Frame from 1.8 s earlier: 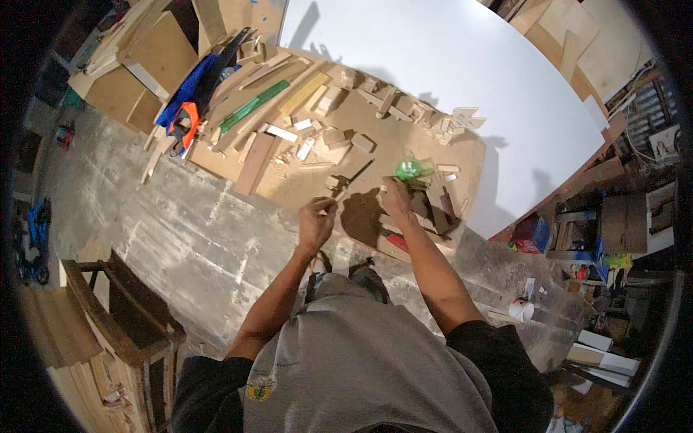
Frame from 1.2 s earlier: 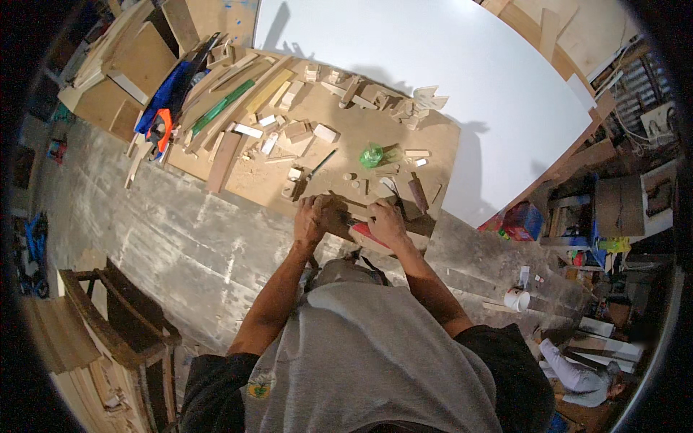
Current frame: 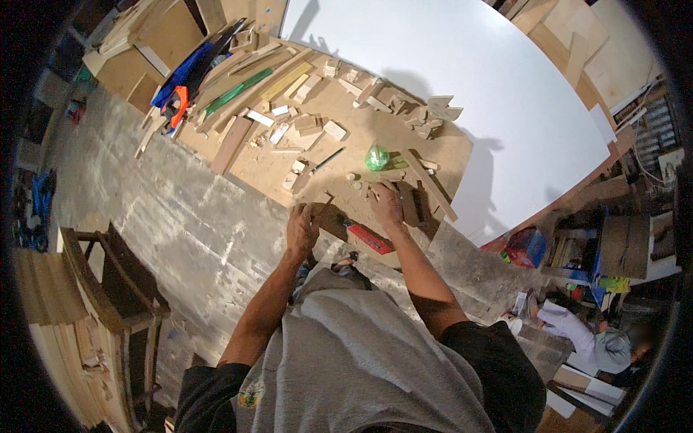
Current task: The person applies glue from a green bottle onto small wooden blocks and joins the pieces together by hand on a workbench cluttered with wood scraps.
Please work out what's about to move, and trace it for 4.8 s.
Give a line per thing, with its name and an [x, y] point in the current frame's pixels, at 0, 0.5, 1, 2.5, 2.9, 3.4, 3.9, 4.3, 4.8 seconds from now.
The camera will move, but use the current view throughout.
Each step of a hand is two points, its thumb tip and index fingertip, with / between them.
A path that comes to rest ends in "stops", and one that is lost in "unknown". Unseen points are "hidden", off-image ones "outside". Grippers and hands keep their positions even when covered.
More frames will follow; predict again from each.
small round wooden piece: [357, 185] [357, 185] [359, 178] [328, 200] [324, 199] [322, 197] [320, 198] hidden hidden
right hand: [371, 191]/[373, 185] [359, 190]/[362, 180] [359, 180]/[363, 170] [331, 197]/[332, 195] [331, 198]/[331, 197] [327, 194]/[328, 193] [322, 194]/[323, 194] [336, 165]/[327, 160] [322, 166]/[325, 176]

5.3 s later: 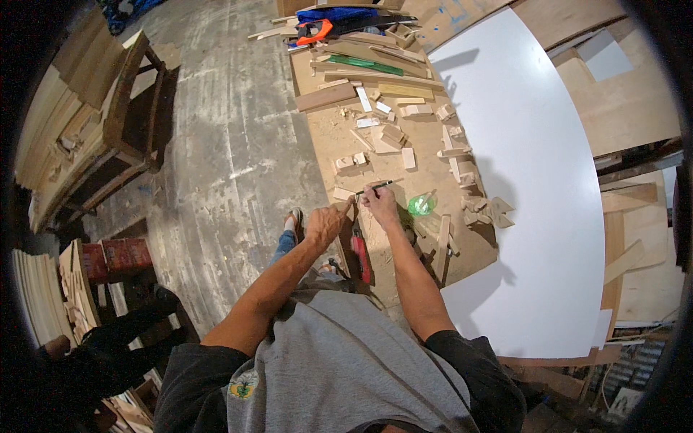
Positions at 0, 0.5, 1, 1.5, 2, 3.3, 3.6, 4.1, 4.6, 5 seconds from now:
green pencil: [375, 188] [373, 188] [376, 203] [368, 218] [354, 218] [344, 212] [348, 201] [347, 203] [344, 208] [383, 200]
left hand: [336, 217]/[350, 195] [333, 216]/[349, 195] [332, 212]/[354, 195] [337, 196]/[344, 193] [344, 184]/[347, 186] [350, 184]/[356, 199] [351, 189]/[354, 196] [351, 189]/[354, 197] [350, 186]/[355, 194] [335, 196]/[342, 197]
right hand: [366, 186]/[363, 191] [364, 188]/[363, 190] [366, 198]/[367, 199] [369, 212]/[370, 210] [356, 210]/[359, 210] [339, 209]/[349, 202] [341, 203]/[352, 197] [335, 204]/[348, 198] [346, 212]/[352, 209] [374, 198]/[374, 202]

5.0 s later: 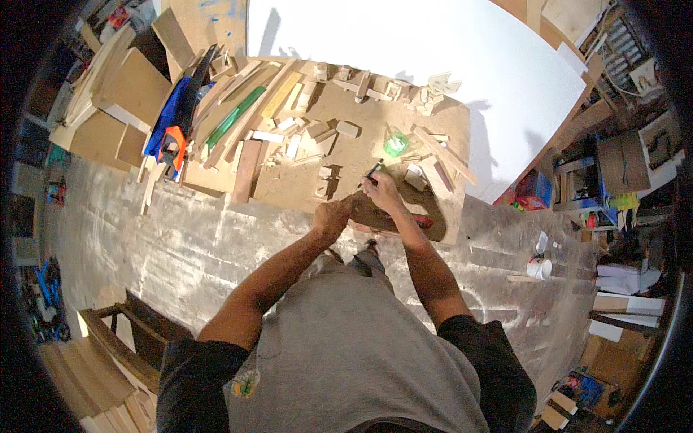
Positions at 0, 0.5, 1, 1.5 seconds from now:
green pencil: [370, 174] [354, 179] [369, 180] [373, 188]
left hand: [340, 214]/[344, 208] [341, 217]/[346, 202] [335, 216]/[352, 195] [336, 216]/[354, 193]

